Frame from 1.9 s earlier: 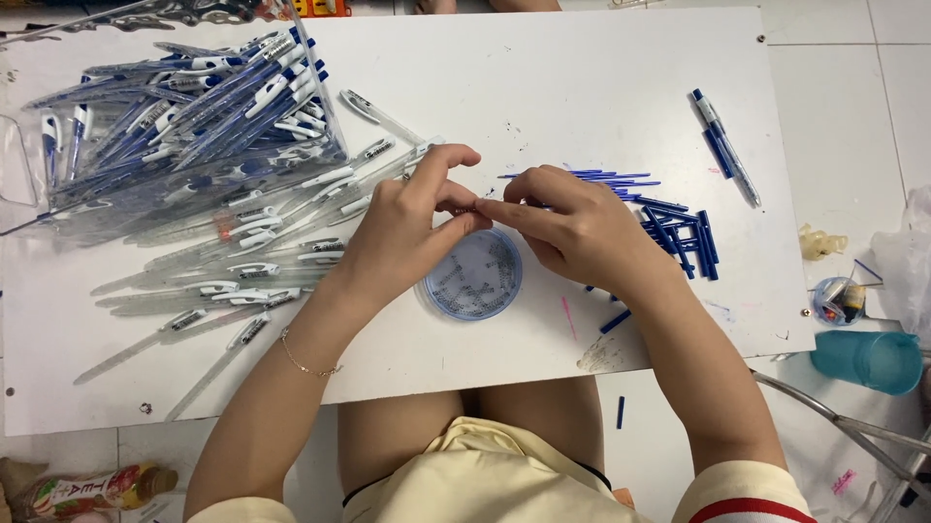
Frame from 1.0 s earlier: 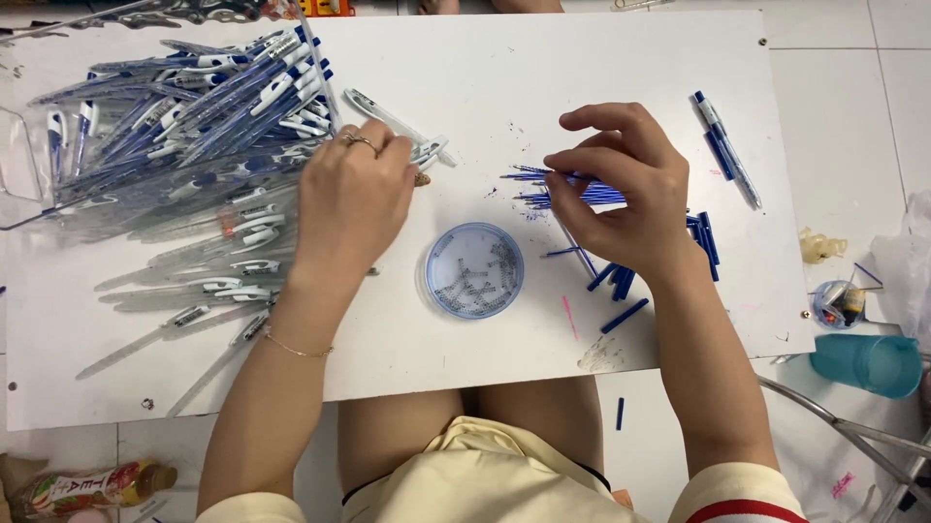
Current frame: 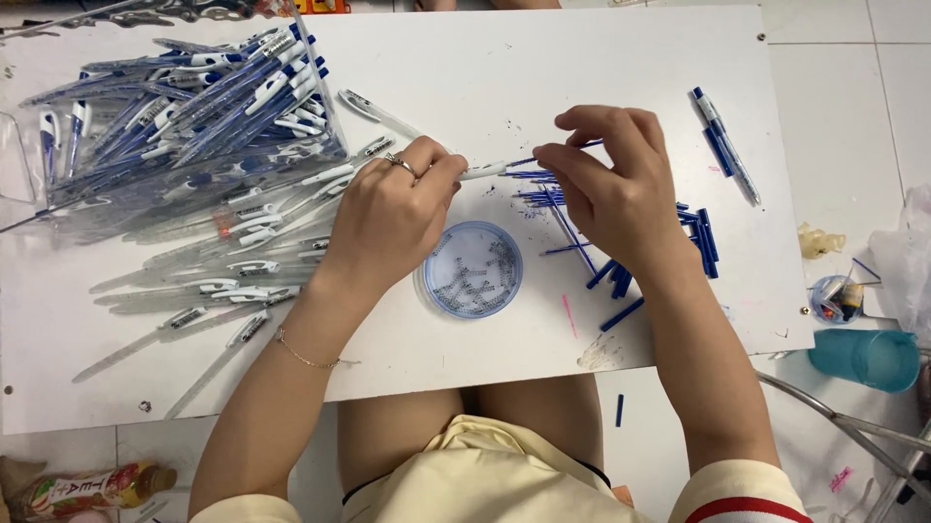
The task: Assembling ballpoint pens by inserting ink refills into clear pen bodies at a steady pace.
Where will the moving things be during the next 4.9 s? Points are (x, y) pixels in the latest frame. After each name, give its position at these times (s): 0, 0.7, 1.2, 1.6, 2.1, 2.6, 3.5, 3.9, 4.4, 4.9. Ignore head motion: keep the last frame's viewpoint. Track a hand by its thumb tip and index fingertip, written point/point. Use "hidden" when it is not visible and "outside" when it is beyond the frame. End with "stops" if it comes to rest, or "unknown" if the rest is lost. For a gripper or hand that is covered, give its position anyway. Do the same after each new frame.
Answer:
clear pen body with white clip: (433, 179) (436, 172) (433, 177) (432, 178) (435, 181) (442, 181) (445, 182) (447, 175) (425, 156) (381, 125)
thin blue ink refill: (556, 154) (488, 158) (463, 165) (463, 167) (468, 170) (476, 174) (478, 175) (484, 185) (494, 183) (534, 170)
blue plastic pen plunger: (717, 153) (717, 153) (706, 138) (692, 143) (668, 130) (574, 161) (564, 165) (565, 144) (551, 189) hidden
left hand: (448, 175)/(460, 168) (447, 175)/(458, 156) (431, 175)/(446, 159) (435, 177)/(445, 161) (432, 177)/(448, 166) (447, 162)/(454, 168) (451, 168)/(459, 167) (448, 157)/(445, 158) (435, 148)/(434, 151) (356, 110)/(376, 106)
right hand: (544, 144)/(540, 155) (582, 149)/(571, 141) (714, 155)/(720, 127) (689, 162)/(697, 141) (668, 143)/(676, 129) (571, 174)/(589, 145) (574, 167)/(604, 159) (559, 165)/(535, 134) (513, 202)/(504, 192) (571, 168)/(558, 164)

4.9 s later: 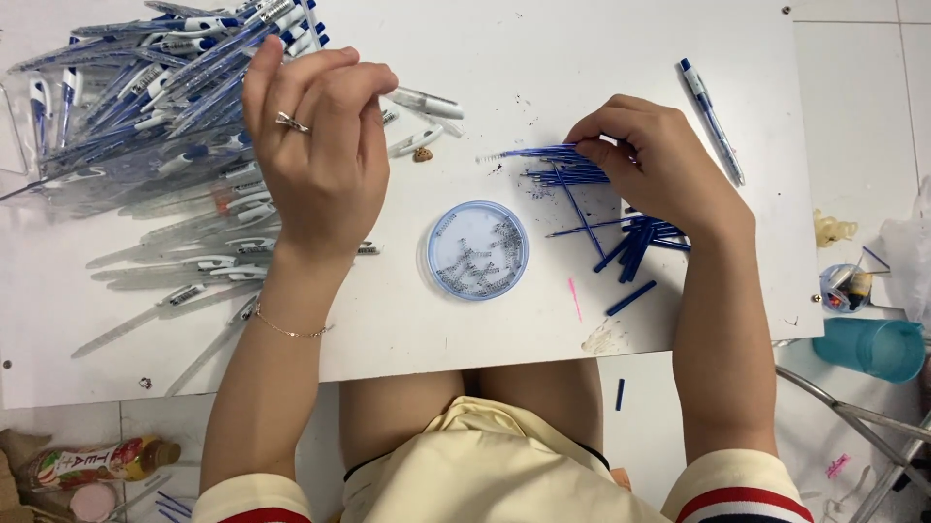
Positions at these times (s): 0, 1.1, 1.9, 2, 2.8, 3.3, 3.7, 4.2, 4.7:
clear pen body with white clip: (396, 96) (462, 120) (489, 148) (486, 142) (439, 106) (454, 142) (465, 144) (455, 140) (471, 151)
thin blue ink refill: (550, 150) (616, 78) (523, 140) (501, 139) hidden hidden hidden hidden hidden
blue plastic pen plunger: hidden hidden hidden (605, 137) (629, 113) (612, 111) (586, 124) (568, 135) (541, 150)
left hand: (366, 79)/(388, 75) (441, 120)/(439, 112) (476, 150)/(477, 136) (473, 148)/(472, 130) (464, 140)/(446, 93) (475, 145)/(484, 118) (468, 142)/(487, 123) (464, 127)/(481, 127) (474, 142)/(484, 131)
right hand: (589, 148)/(576, 144) (700, 46)/(675, 63) (579, 118)/(574, 108) (580, 129)/(589, 91) (653, 111)/(642, 97) (631, 124)/(623, 96) (602, 139)/(595, 114) (570, 147)/(562, 131) (535, 165)/(522, 126)

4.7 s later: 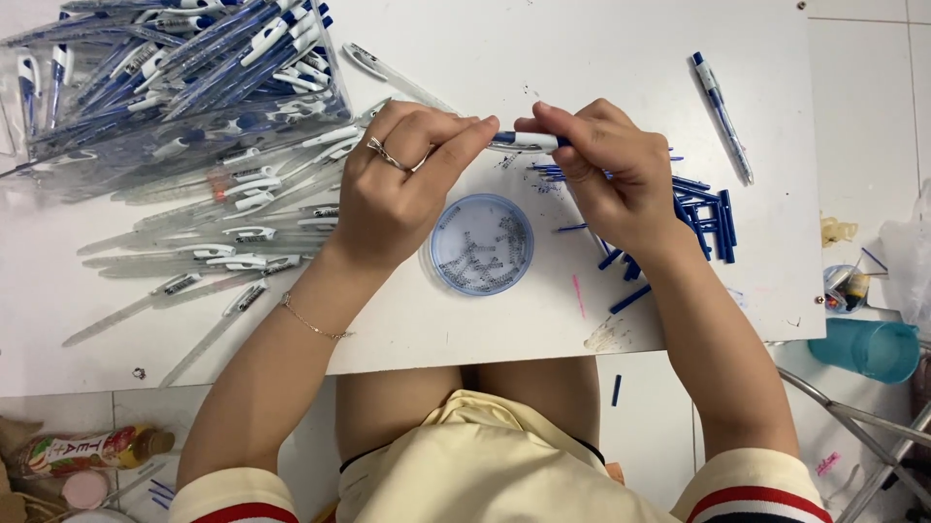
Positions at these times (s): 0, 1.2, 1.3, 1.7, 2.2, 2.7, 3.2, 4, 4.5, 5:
assembled blue and white pen: (723, 118) (631, 80) (577, 101) (535, 128) (498, 64) (515, 84) hidden hidden hidden hidden
thin blue ink refill: hidden hidden hidden hidden hidden hidden hidden hidden (576, 164) (575, 140)
small metal spring: (509, 161) (509, 161) (509, 161) (509, 161) (509, 161) (509, 161) (509, 161) (509, 161) (511, 159) (497, 136)
left hand: (484, 130)/(495, 120) (414, 73)/(398, 33) (482, 123)/(461, 72) (467, 119)/(475, 126) (434, 89)/(434, 101) (465, 117)/(475, 129) (267, 16)/(289, 16) (444, 137)/(454, 128) (492, 165)/(489, 170) (480, 135)/(485, 143)
right hand: (545, 157)/(534, 115) (618, 82)/(613, 64) (562, 102)/(562, 84) (523, 134)/(559, 88) (544, 144)/(587, 112) (509, 199)/(560, 144) (583, 168)/(601, 80) (566, 182)/(585, 168) (570, 185)/(572, 170) (575, 142)/(569, 138)

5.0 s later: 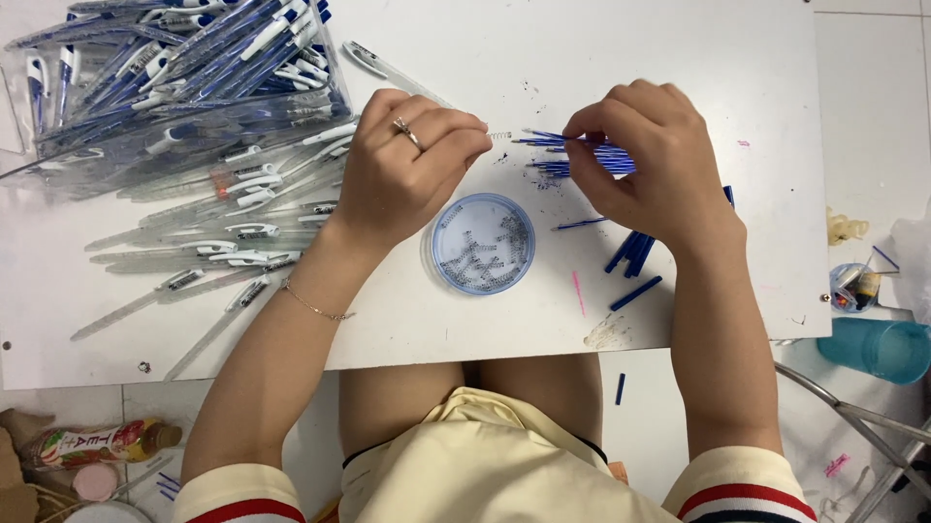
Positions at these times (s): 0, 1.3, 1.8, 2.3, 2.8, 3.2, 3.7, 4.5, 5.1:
clear pen body with white clip: hidden hidden (385, 137) (427, 151) (465, 158) (443, 140) (449, 148) (453, 142) (452, 137)
thin blue ink refill: (579, 139) (571, 138) (577, 119) (561, 130) hidden hidden hidden hidden hidden
small metal spring: (498, 135) (516, 146) (539, 121) (525, 132) hidden hidden hidden hidden hidden
blue plastic pen plunger: hidden hidden hidden hidden hidden hidden (649, 196) (584, 114) (563, 132)
thin blue ink refill: (599, 221) (599, 221) (599, 221) (599, 221) (599, 221) (599, 221) (589, 208) stops
left hand: (483, 134)/(487, 142) (499, 143)/(503, 160) (430, 121)/(433, 108) (471, 124)/(477, 121) (508, 151)/(528, 130) (464, 135)/(505, 102) (476, 144)/(514, 118) (491, 126)/(507, 103) (486, 121)/(491, 108)
right hand: (579, 141)/(572, 137) (553, 140)/(553, 144) (584, 119)/(559, 118) (571, 131)/(548, 129) (600, 170)/(666, 108) (673, 191)/(663, 177) (657, 207)/(646, 195) (606, 124)/(623, 90) (578, 150)/(590, 122)

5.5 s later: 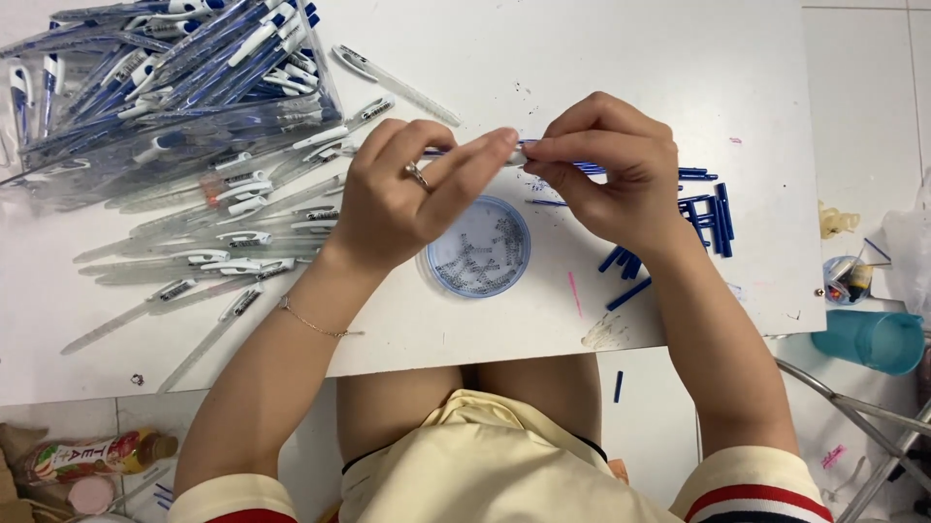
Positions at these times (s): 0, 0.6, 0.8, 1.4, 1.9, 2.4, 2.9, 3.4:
clear pen body with white clip: (457, 154) (451, 167) (440, 141) (313, 101) (197, 64) stops
thin blue ink refill: (576, 205) (576, 205) (576, 205) (576, 205) (582, 204) (583, 178) (584, 181) (549, 217)
left hand: (488, 145)/(509, 133) (502, 146)/(491, 126) (475, 129)/(496, 109) (257, 54)/outside (441, 154)/(435, 149) (484, 245)/(492, 230) (457, 228)/(485, 221) (466, 233)/(492, 214)
right hand: (532, 165)/(534, 162) (526, 182)/(533, 176) (514, 181)/(526, 128) (555, 156)/(539, 142) (551, 210)/(557, 201) (546, 192)/(557, 186) (546, 192)/(555, 184) (549, 228)/(540, 218)

